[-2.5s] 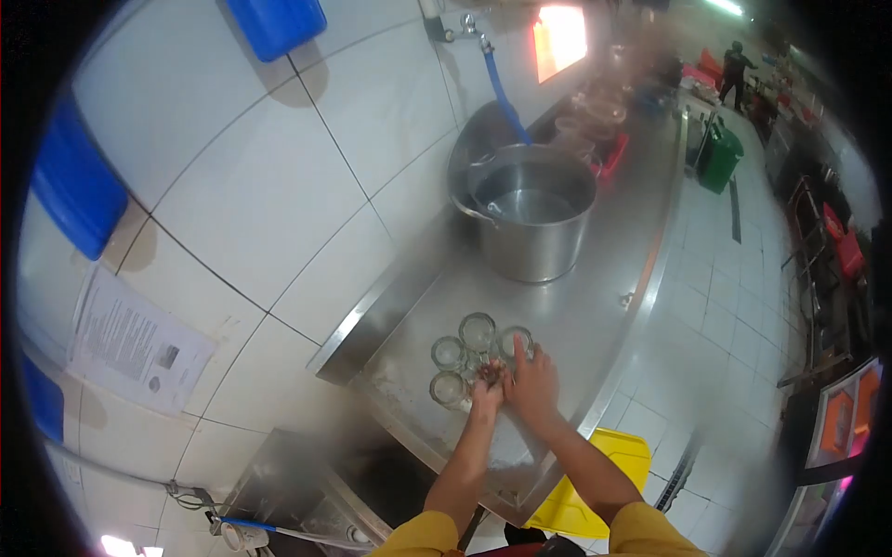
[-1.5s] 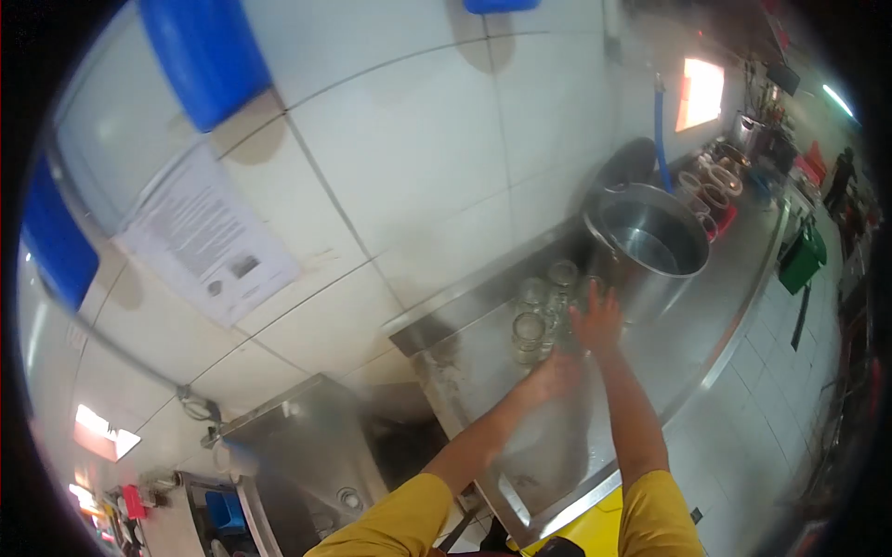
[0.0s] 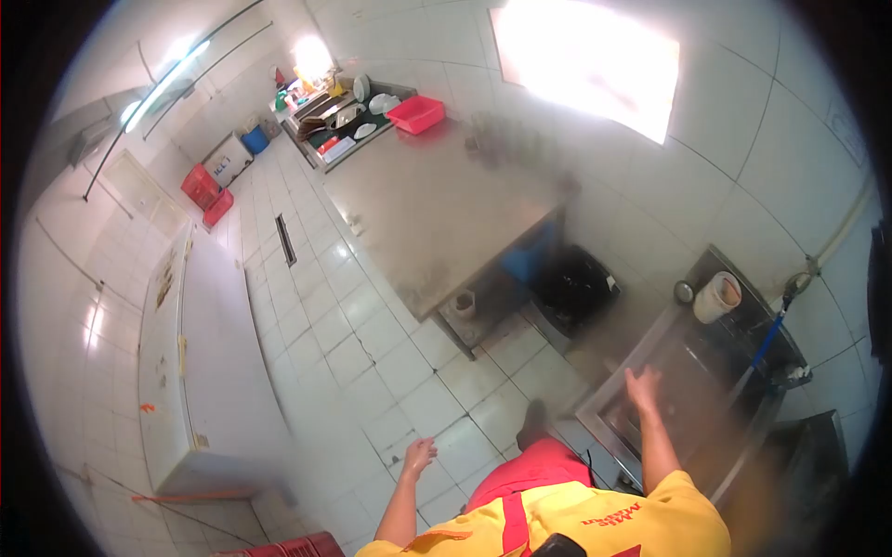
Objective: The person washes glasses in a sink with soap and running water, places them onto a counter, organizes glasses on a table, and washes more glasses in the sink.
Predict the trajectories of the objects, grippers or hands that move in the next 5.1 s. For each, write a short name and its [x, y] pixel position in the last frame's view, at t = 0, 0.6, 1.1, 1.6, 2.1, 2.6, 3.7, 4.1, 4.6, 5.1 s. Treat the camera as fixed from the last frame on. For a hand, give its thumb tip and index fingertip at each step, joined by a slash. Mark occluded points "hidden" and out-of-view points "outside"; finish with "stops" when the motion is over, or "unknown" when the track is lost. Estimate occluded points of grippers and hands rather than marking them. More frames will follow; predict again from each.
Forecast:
glass mug with dark dregs: hidden hidden [467, 120] [465, 123] [458, 136] [456, 137] [449, 163] [453, 150] [450, 171] [450, 176]
dark glass mug: hidden hidden [482, 157] [482, 157] [480, 160] [473, 164] [469, 196] [471, 182] [476, 195] [472, 190]
glass mug with reddish tea: hidden hidden [566, 160] [566, 160] [566, 160] [566, 160] [536, 177] [494, 167] [495, 183] [494, 171]
clear glass mug: hidden hidden hidden [543, 144] [543, 144] [543, 144] [543, 144] [543, 144] [544, 150] [504, 171]
left hand: [430, 440]/[431, 443] [453, 231]/[456, 240] [447, 131]/[449, 136] [453, 112]/[465, 118] [448, 138]/[455, 149] [459, 143]/[464, 152] [474, 172]/[471, 178] [474, 159]/[475, 165] [483, 181]/[474, 178] [485, 172]/[479, 173]
right hand: [629, 372]/[650, 365] [620, 274]/[626, 284] [565, 201]/[576, 205] [486, 132]/[488, 122] [484, 139]/[486, 138] [483, 138]/[482, 133] [530, 172]/[532, 174] [501, 163]/[497, 162] [538, 152]/[540, 152] [514, 171]/[509, 168]

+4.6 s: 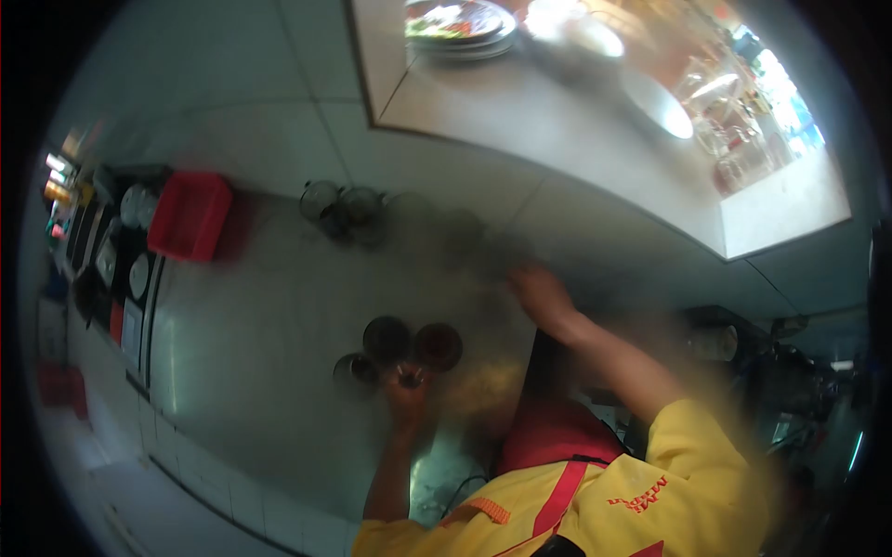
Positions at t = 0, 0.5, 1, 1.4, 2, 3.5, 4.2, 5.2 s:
dark glass mug: [386, 338] [372, 330] [372, 328] [367, 331] [374, 329] hidden hidden hidden
glass mug with reddish tea: [438, 347] [415, 317] [416, 320] [417, 324] [421, 322] hidden hidden hidden
clear glass mug: [505, 256] [480, 364] [454, 354] [457, 353] [460, 352] hidden hidden hidden
clear glass mug: [459, 234] [459, 234] [459, 234] [496, 276] [488, 408] hidden hidden hidden
bunch of glass mugs: hidden hidden hidden hidden hidden [474, 436] [677, 462] [682, 404]
left hand: [430, 372]/[412, 375] [419, 348]/[407, 352] [434, 377]/[406, 361] [433, 370]/[412, 366] [428, 370]/[410, 359] [461, 424]/[451, 408] [683, 462]/[688, 446] [690, 394]/[686, 387]
right hand: [515, 285]/[514, 277] [516, 376]/[505, 373] [465, 290]/[460, 265] [497, 304]/[497, 293] [518, 433]/[513, 427] [626, 449]/[624, 441] outside [636, 550]/[630, 550]

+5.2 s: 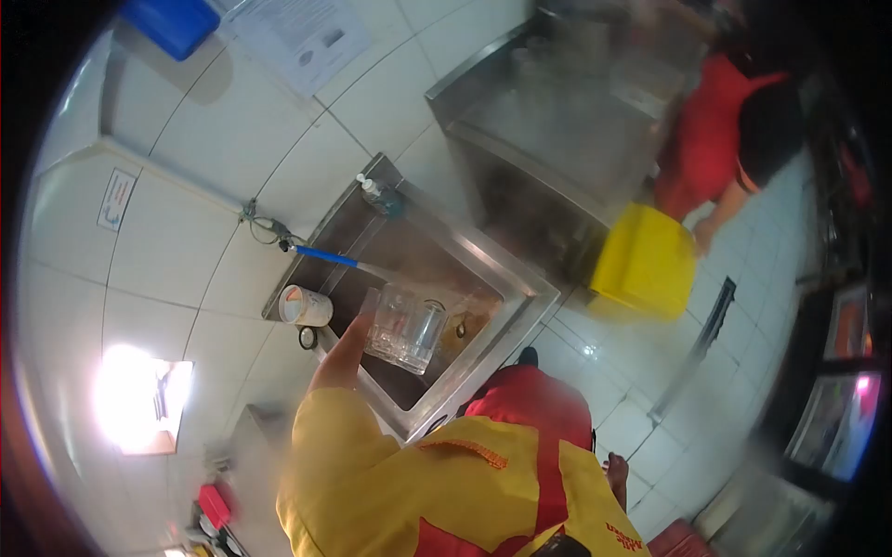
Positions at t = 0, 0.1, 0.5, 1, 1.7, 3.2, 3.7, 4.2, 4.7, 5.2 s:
bunch of glass mugs: [404, 329] [408, 332] [407, 338] [402, 302] [401, 314] [409, 348] [373, 345] [398, 348] [383, 345] [376, 346]
soapy sponge: hidden hidden hidden hidden hidden [290, 303] [263, 306] [346, 329] [363, 310] [365, 291]
left hand: [382, 324]/[378, 323] [384, 328]/[380, 328] [401, 323]/[406, 321] [396, 290]/[391, 300] [400, 303]/[402, 305] [395, 343]/[408, 332] [370, 339]/[379, 338] [401, 341]/[401, 342] [393, 342]/[394, 342] [384, 342]/[386, 339]
right hand: [610, 452]/[608, 455] [625, 422]/[624, 426] [638, 351]/[639, 357] [638, 336]/[638, 341] [622, 326]/[624, 331] [285, 300]/[286, 297] [254, 285]/[262, 289] [333, 334]/[348, 335] [348, 310]/[371, 310] [349, 284]/[376, 289]

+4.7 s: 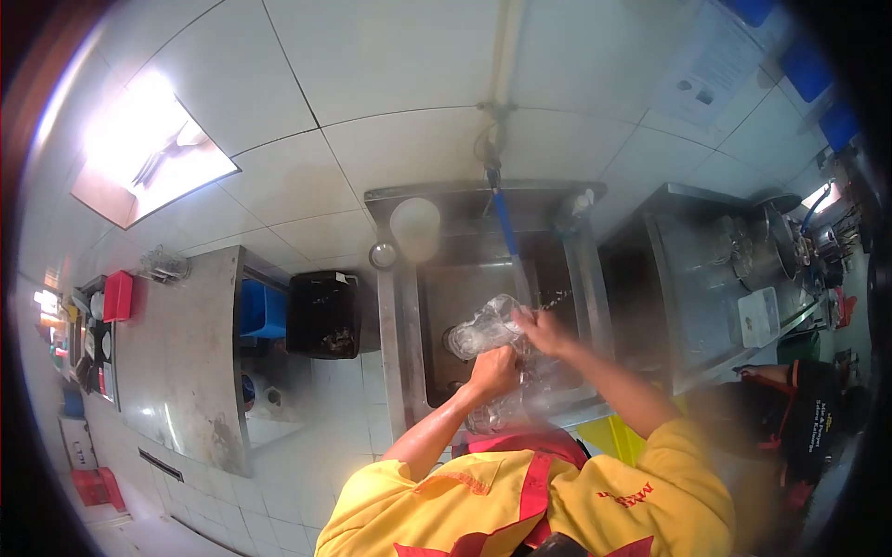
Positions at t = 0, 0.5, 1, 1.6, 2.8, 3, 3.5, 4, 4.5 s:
bunch of glass mugs: [502, 362] [498, 359] [483, 360] [469, 351] [465, 339] [463, 340] [506, 364] [491, 372] [466, 368]
soapy sponge: [521, 322] [537, 309] [508, 327] [510, 336] [495, 353] [527, 338] [512, 301] [442, 255] [412, 227]
left hand: [517, 370]/[514, 368] [513, 365]/[511, 360] [498, 357]/[495, 355] [479, 347]/[476, 340] [480, 333]/[471, 336] [476, 333]/[468, 331] [515, 386]/[509, 371] [502, 395]/[496, 379] [481, 387]/[474, 373]
right hand: [514, 313]/[520, 324] [534, 290]/[545, 315] [499, 325]/[516, 337] [494, 347]/[519, 350] [508, 389]/[500, 359] [527, 354]/[529, 327] [520, 288]/[506, 290] [443, 235]/[446, 237] [450, 254]/[451, 257]

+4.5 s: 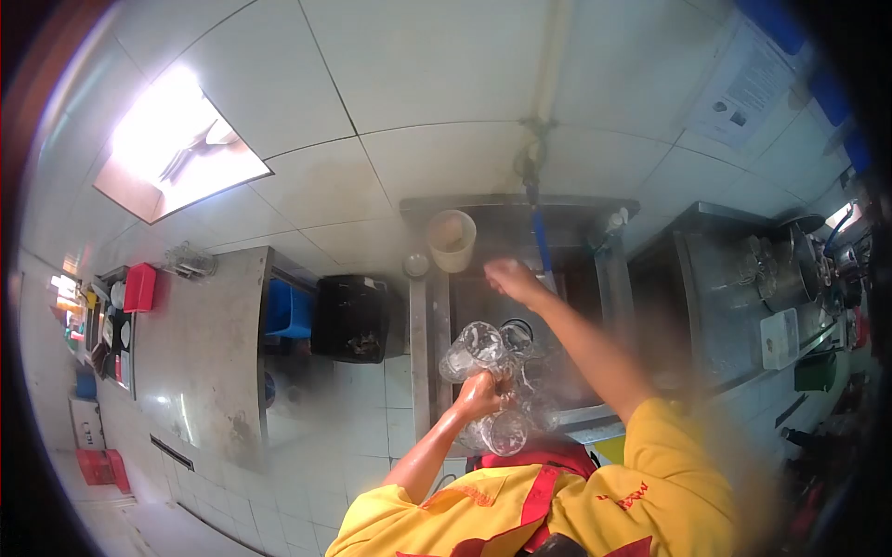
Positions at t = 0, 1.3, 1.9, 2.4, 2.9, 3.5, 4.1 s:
bunch of glass mugs: [496, 383] [512, 327] [514, 318] [511, 319] [516, 319] [521, 317] [517, 329]
left hand: [510, 403]/[504, 388] [524, 318]/[516, 318] [511, 299]/[511, 300] [514, 312]/[509, 309] [521, 322]/[517, 316] [520, 321]/[517, 316] [526, 318]/[522, 321]
right hand: [486, 269]/[486, 272] [583, 315]/[581, 312] [677, 433]/[670, 433] [642, 499]/[638, 502] [638, 488]/[635, 488] [628, 495]/[628, 494] [629, 488]/[626, 490]

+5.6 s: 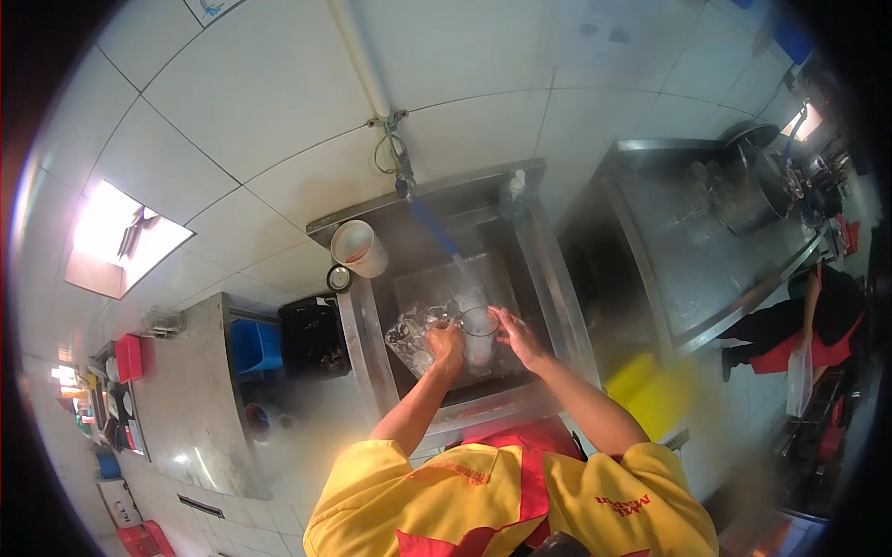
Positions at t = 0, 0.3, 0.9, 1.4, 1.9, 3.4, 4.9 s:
bunch of glass mugs: [445, 334] [441, 331] [430, 337] [429, 338] [438, 314] [452, 310] [488, 327]
left hand: [455, 321]/[455, 327] [453, 320]/[452, 324] [443, 327]/[437, 333] [437, 326]/[437, 333] [445, 315]/[444, 313] [457, 305]/[456, 304] [492, 319]/[495, 316]
right hand: [506, 312]/[493, 311] [506, 308]/[496, 312] [490, 301]/[490, 305] [503, 337]/[506, 342] [485, 298]/[492, 304] [627, 399]/[623, 408] [603, 455]/[599, 461]

